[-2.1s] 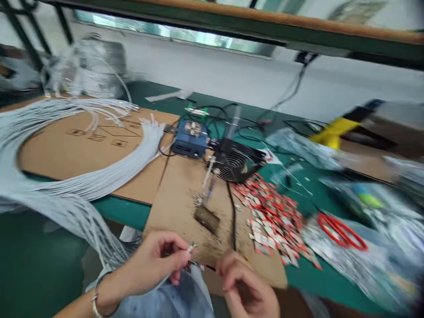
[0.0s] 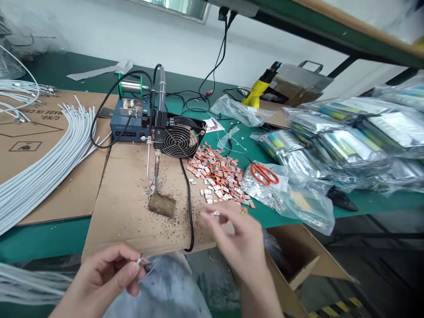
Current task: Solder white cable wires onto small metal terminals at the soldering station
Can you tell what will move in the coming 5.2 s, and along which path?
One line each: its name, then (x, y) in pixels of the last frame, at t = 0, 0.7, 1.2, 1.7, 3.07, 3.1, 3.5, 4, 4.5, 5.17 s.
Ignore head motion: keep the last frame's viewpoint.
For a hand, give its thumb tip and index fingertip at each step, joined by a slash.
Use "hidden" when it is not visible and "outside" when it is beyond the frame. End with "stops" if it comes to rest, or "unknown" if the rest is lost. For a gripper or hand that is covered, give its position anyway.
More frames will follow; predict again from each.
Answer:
white cable: (138, 263) (106, 257) (113, 239) (115, 236) (115, 235) (115, 235) (113, 237) stops
left hand: (144, 261)/(143, 271) (147, 199)/(148, 199) (152, 193)/(153, 195) (154, 193)/(155, 195) (153, 191)/(153, 192) (153, 192)/(153, 192) (153, 192)/(153, 192) (153, 193)/(153, 193) (153, 193)/(153, 193) (153, 191)/(149, 193)
right hand: (206, 214)/(202, 211) (196, 186)/(197, 188) (157, 189)/(158, 188) stops

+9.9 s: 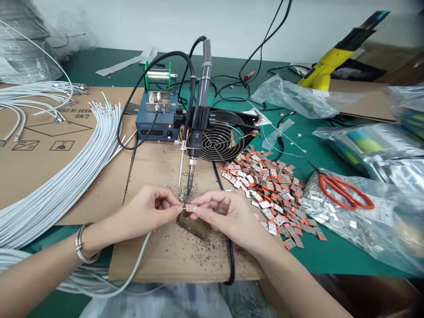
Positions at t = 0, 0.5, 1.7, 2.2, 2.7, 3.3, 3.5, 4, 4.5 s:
white cable: (136, 267) (192, 304) hidden hidden hidden hidden hidden hidden hidden
small orange and silver terminal: (191, 208) (213, 302) hidden hidden hidden hidden hidden hidden hidden
white cable: hidden hidden hidden (27, 197) hidden outside outside outside outside
left hand: (185, 212)/(182, 217) (195, 309)/(196, 314) (56, 216)/(60, 219) (5, 196)/(49, 190) unknown
right hand: (191, 213)/(190, 209) (216, 307)/(210, 292) unknown

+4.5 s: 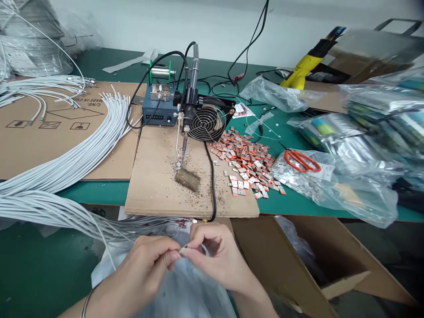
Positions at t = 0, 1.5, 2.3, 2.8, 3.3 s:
white cable: (180, 252) (176, 249) (180, 254) (178, 244) (184, 241)
left hand: (178, 250)/(173, 272) (172, 246)/(176, 265) (183, 251)/(179, 273) (178, 244)/(182, 259) (189, 243)/(185, 259)
right hand: (183, 249)/(192, 260) (186, 257)/(184, 239) (181, 254)/(185, 260) (184, 247)/(183, 241) (189, 234)/(191, 249)

